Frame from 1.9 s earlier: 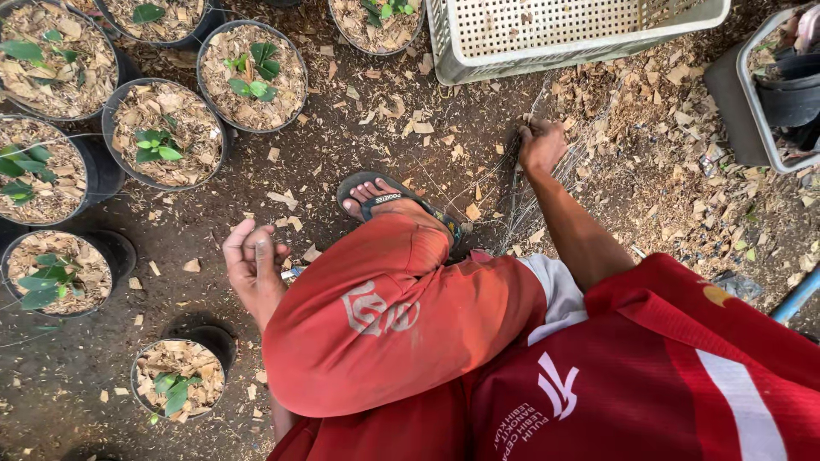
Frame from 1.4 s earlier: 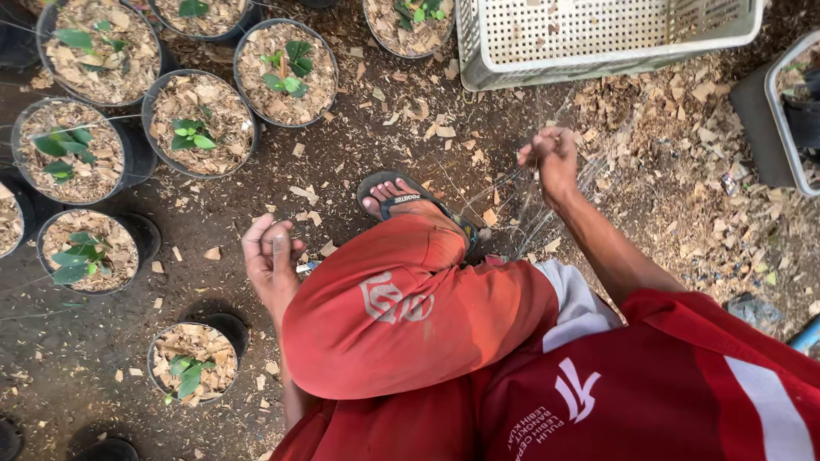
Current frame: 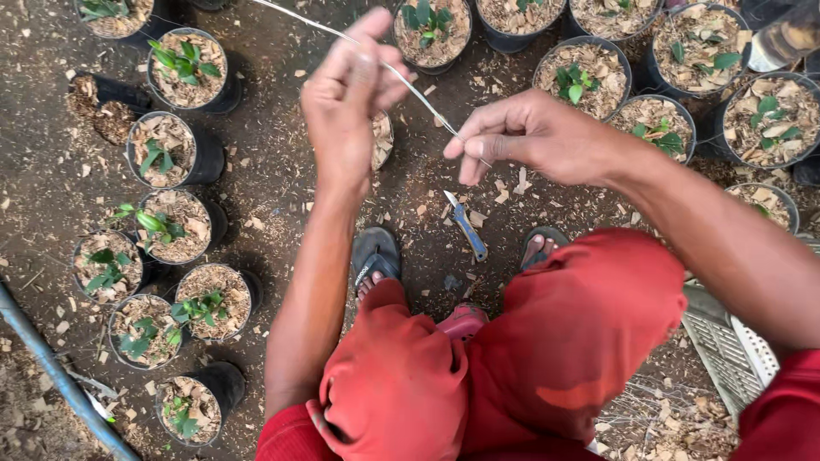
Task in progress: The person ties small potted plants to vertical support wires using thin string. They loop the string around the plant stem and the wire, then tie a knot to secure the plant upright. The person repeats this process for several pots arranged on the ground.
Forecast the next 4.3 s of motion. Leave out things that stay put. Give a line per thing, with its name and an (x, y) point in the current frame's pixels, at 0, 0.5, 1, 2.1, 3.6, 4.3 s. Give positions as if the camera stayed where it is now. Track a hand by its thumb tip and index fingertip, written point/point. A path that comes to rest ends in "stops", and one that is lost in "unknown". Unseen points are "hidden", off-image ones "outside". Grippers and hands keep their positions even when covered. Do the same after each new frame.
thin metal wire: (384, 64) (341, 64) (344, 96) (392, 109) (426, 146) (323, 162)
left hand: (368, 48)/(379, 19) (365, 89)/(362, 59) (362, 137)/(374, 122) (407, 131)/(410, 118) (420, 179)/(421, 179) (350, 175)/(362, 166)
right hand: (470, 145)/(448, 152) (408, 146)/(389, 135) (402, 175)/(377, 173) (420, 173)/(416, 169) (435, 163)/(433, 164) (407, 195)/(405, 197)

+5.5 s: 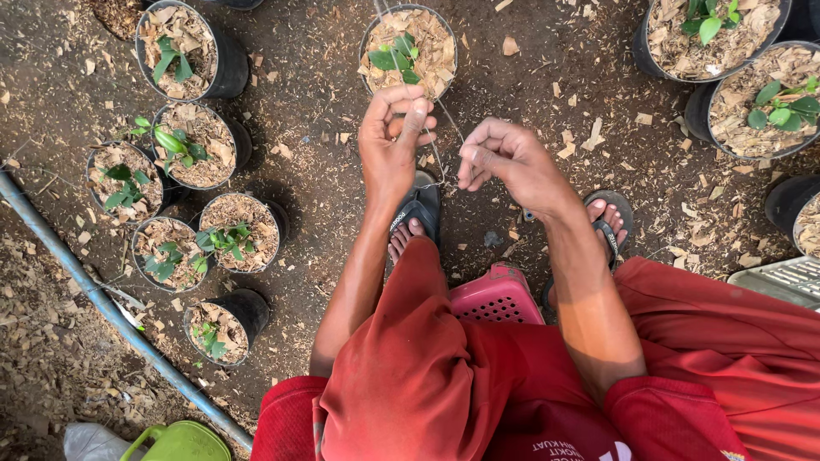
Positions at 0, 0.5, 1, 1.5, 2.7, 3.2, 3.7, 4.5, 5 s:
thin metal wire: (436, 147) (450, 73) (446, 152) hidden (347, 70) (482, 86) (478, 88) (432, 105) (430, 88)
black pot with seedling and wood chips: (407, 54) (407, 54) (407, 54) (406, 63) (411, 60) (422, 70) (424, 70) (429, 83) (427, 84)
left hand: (422, 106)/(420, 93) (425, 120)/(425, 111) (419, 107)/(431, 105) (421, 102)/(423, 94) (428, 87)/(426, 79) (439, 102)/(440, 94) (443, 109)/(442, 99) (446, 124)/(445, 128) (443, 112)/(444, 118)
right hand: (467, 153)/(465, 156) (446, 199)/(448, 203) (447, 238)/(447, 238) (455, 149)/(453, 150) (431, 89)/(427, 92) (448, 104)/(443, 105) (443, 110)/(438, 108) (441, 133)/(440, 129) (448, 141)/(447, 136)

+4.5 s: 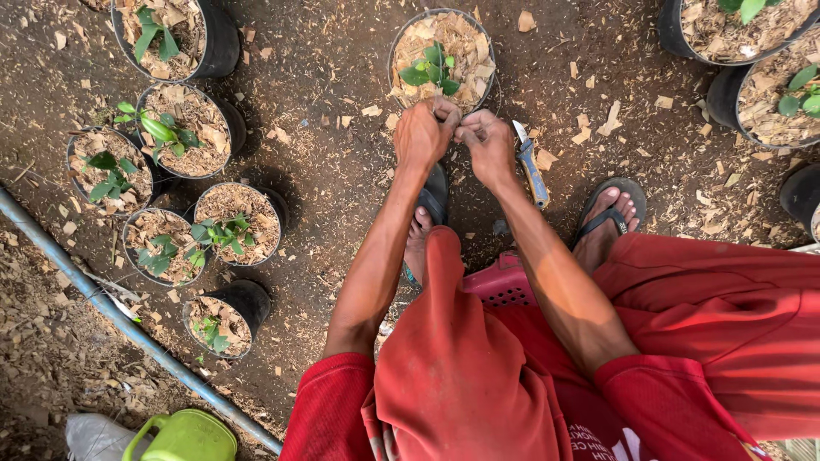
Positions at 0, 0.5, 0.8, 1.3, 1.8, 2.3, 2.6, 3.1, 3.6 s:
thin metal wire: (443, 87) (442, 68) (450, 99) (457, 104) (454, 112) (452, 94) (495, 57) (491, 32) (504, 36)
left hand: (457, 108)/(456, 111) (454, 95)/(455, 102) (447, 95)/(449, 95) (464, 115)/(458, 103) (460, 99)/(460, 99) (472, 116)/(472, 111) (436, 119)/(457, 113) (458, 123)/(469, 114) (474, 117)/(468, 91)
right hand: (453, 118)/(452, 114) (461, 127)/(460, 122) (455, 119)/(461, 113) (452, 118)/(453, 96) (444, 131)/(448, 121) (460, 102)/(468, 104) (493, 77)/(499, 75) (484, 65)/(487, 56) (499, 65)/(500, 70)

